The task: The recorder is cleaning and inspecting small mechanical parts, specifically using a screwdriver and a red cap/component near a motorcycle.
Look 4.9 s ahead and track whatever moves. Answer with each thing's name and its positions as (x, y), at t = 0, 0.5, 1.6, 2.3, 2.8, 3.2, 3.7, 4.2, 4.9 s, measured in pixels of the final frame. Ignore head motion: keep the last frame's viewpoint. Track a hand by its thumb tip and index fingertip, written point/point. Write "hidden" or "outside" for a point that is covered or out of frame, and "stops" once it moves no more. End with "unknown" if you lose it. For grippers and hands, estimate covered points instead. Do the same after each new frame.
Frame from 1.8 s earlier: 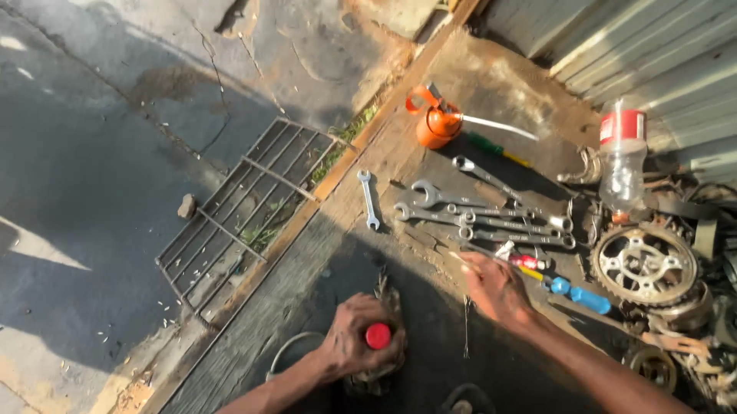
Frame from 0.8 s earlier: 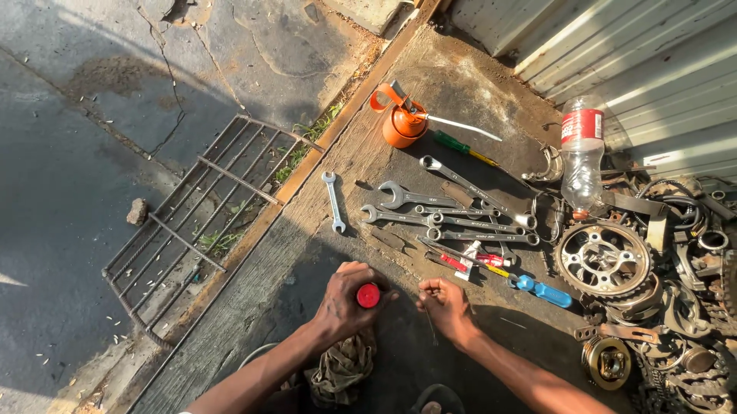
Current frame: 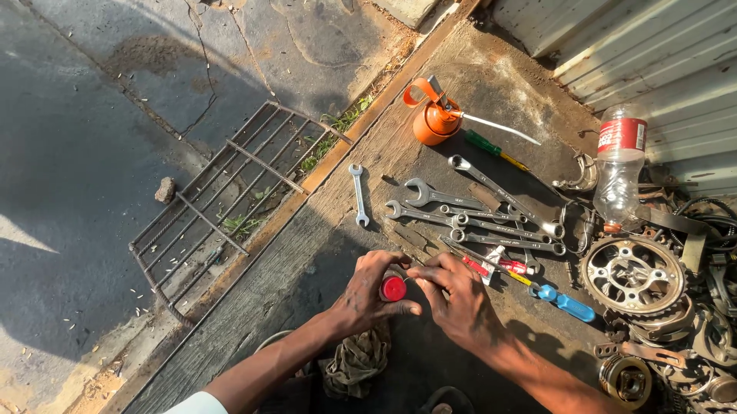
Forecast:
clear plastic bottle with red cap: (391, 290) (394, 292) (393, 290) (390, 289) (393, 295) (391, 296) (384, 307) (364, 278) (350, 272)
thin metal wire: (410, 276) (406, 275) (403, 271) (402, 277) (405, 275) (403, 279) (401, 287) (360, 257) (340, 248)
left hand: (417, 315)/(406, 260) (412, 319)/(405, 262) (410, 302)/(399, 272) (404, 282)/(401, 285) (402, 280)/(397, 282) (398, 284)/(396, 282) (404, 312)/(387, 284) (381, 283)/(365, 261) (368, 277)/(350, 250)
right hand: (419, 281)/(412, 272) (426, 294)/(406, 278) (421, 291)/(407, 275) (423, 297)/(409, 277) (413, 290)/(411, 264) (409, 289)/(402, 276) (404, 295)/(395, 280) (380, 262)/(371, 245) (358, 254)/(353, 242)

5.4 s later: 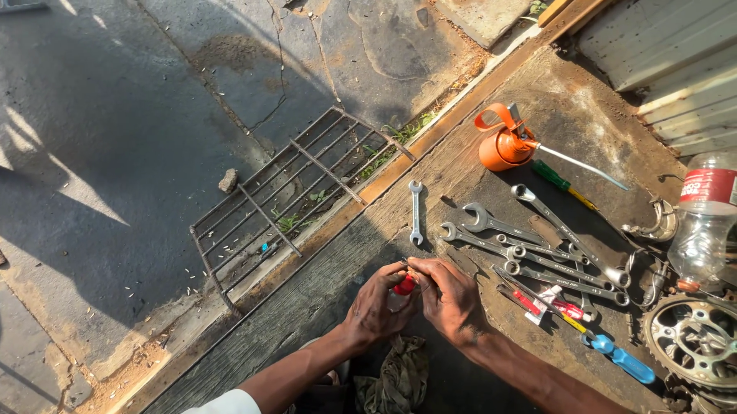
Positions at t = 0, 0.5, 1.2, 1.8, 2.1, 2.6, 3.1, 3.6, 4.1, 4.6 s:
thin metal wire: (409, 270) (408, 268) (405, 268) (404, 271) (401, 276) (406, 276) (406, 279) (406, 283) stops
left hand: (417, 297)/(401, 273) (417, 295)/(400, 272) (415, 296)/(402, 272) (413, 297)/(400, 272) (411, 302)/(397, 277) (415, 306)/(402, 275) (414, 310)/(401, 278) (415, 307)/(396, 274) (419, 313)/(396, 280) (414, 317)/(394, 283)
right hand: (416, 274)/(413, 261) (416, 272)/(414, 259) (412, 273)/(409, 259) (414, 274)/(406, 260) (411, 280)/(405, 270) (413, 281)/(408, 268) (415, 285)/(410, 272) (410, 286)/(404, 272) (414, 293)/(414, 275) (412, 298)/(409, 285)

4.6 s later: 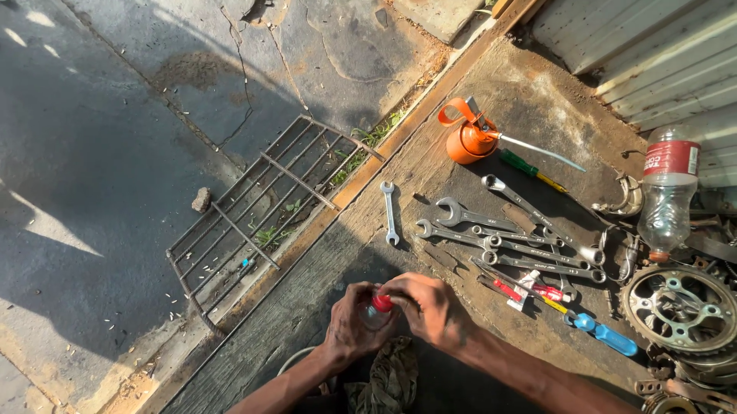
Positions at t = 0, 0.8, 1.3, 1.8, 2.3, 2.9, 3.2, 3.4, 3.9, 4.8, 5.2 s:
thin metal wire: (385, 292) (387, 295) (388, 297) (388, 296) (387, 295) (386, 294) (387, 297) (387, 296) (382, 300) (395, 304) (395, 308)
left hand: (396, 321)/(373, 289) (394, 324)/(377, 293) (394, 325)/(379, 295) (395, 325)/(384, 298) (397, 326)/(385, 298) (398, 327)/(385, 301) (398, 327)/(386, 303) (398, 328)/(383, 306) (396, 326)/(373, 300) (402, 327)/(384, 295) (402, 326)/(387, 306)
right hand: (389, 302)/(386, 290) (395, 307)/(388, 289) (399, 307)/(389, 287) (399, 307)/(389, 288) (397, 305)/(388, 287) (396, 303)/(385, 285) (397, 305)/(386, 286) (396, 306)/(386, 286) (388, 310)/(376, 291) (394, 312)/(383, 286) (395, 314)/(394, 303)

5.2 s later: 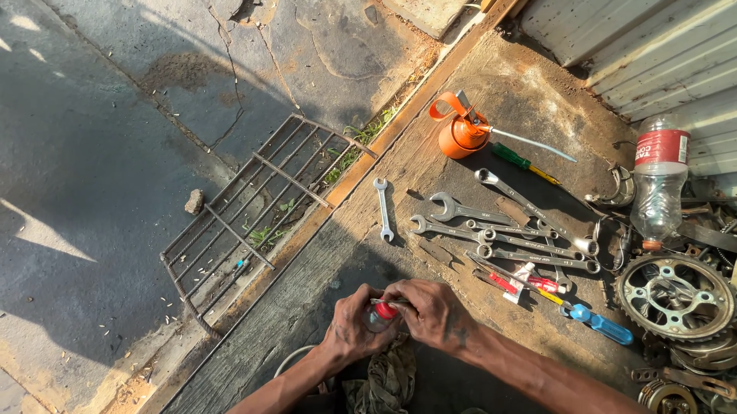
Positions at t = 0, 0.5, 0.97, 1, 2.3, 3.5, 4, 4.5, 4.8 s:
clear plastic bottle with red cap: (381, 315) (388, 306) (413, 347) (408, 345) (387, 305) (390, 302) (374, 299) (380, 317) (372, 315)
thin metal wire: (389, 302) (404, 286) hidden hidden (415, 314) (416, 304) (431, 300) (444, 301) (444, 301)
small red-handled screwdriver: (499, 282) (499, 282) (499, 282) (499, 282) (499, 282) (499, 282) (499, 282) (479, 296) (465, 307)
left hand: (397, 320)/(381, 301) (408, 325)/(393, 284) (430, 377)/(424, 337) (429, 375)/(420, 333) (401, 314)/(398, 280) (404, 314)/(395, 276) (402, 309)/(381, 270) (390, 326)/(391, 287) (389, 327)/(384, 293)
right hand: (390, 308)/(388, 297) (405, 295)/(404, 284) (454, 232)/(455, 232) (470, 225)/(468, 226) (412, 318)/(415, 305) (404, 309)/(412, 306) (435, 307)/(440, 291) (481, 284)/(487, 276) (474, 288)/(469, 264)

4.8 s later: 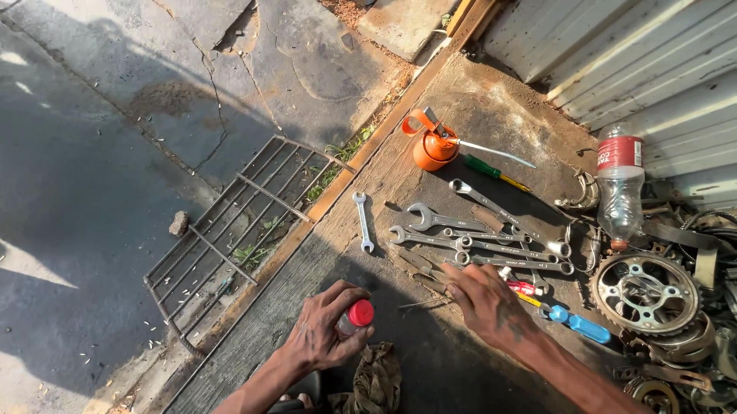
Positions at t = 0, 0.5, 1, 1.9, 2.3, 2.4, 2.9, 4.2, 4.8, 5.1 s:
clear plastic bottle with red cap: (355, 319) (357, 327) (357, 343) (358, 321) (354, 317) (352, 314) (351, 309) (355, 369) (355, 382) (357, 375)
thin metal wire: (425, 304) (425, 304) (425, 304) (425, 304) (425, 304) (425, 304) (425, 304) (382, 283) (398, 293) (395, 293)
small red-handled screwdriver: (439, 311) (413, 328) (395, 346) (475, 298) stops
left hand: (372, 329)/(367, 297) (377, 341)/(371, 309) (379, 357)/(371, 328) (381, 328)/(367, 306) (376, 322)/(362, 302) (375, 321)/(361, 301) (371, 316)/(374, 305) (390, 308)/(382, 321) (392, 328)/(401, 340) (398, 329)/(394, 344)
right hand: (455, 291)/(450, 267) (416, 340)/(391, 325) (411, 356)/(398, 352) (480, 225)/(471, 221) (471, 235)/(466, 236) (462, 262)/(450, 264) (450, 300)/(453, 298) (404, 316)/(397, 305) (408, 346)/(396, 337) (416, 346)/(394, 337)

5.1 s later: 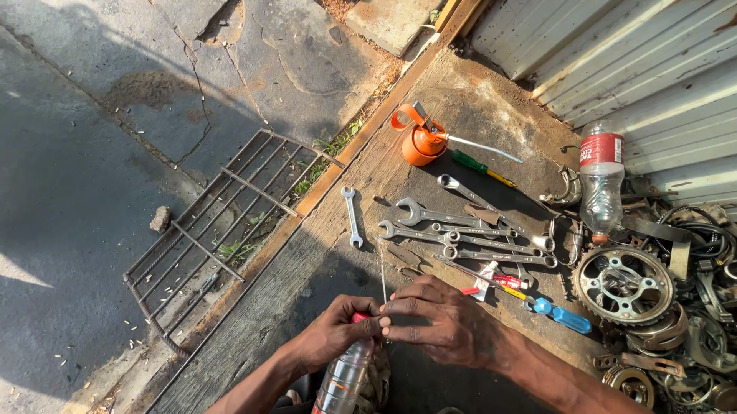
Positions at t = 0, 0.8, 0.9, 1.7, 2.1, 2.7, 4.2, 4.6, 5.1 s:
clear plastic bottle with red cap: (347, 370) (361, 364) (356, 364) (354, 361) (353, 356) (356, 347) (357, 320) (352, 319) (353, 314)
thin metal wire: (383, 287) (390, 305) (389, 302) (390, 300) (387, 303) (385, 307) (387, 307) (383, 322) (382, 316)
left hand: (387, 323)/(383, 338) (388, 313)/(390, 313) (391, 316)/(389, 307) (381, 307)/(384, 299) (382, 312)/(388, 301) (383, 312)/(386, 299) (385, 317)/(371, 288) (375, 329)/(366, 269) (372, 325)/(363, 260)
right hand: (405, 339)/(383, 331) (396, 317)/(397, 304) (396, 314)/(399, 301) (399, 308)/(397, 298) (396, 311)/(394, 300) (390, 326)/(386, 311) (397, 317)/(400, 309) (383, 327)/(385, 321) (376, 324)/(379, 316)

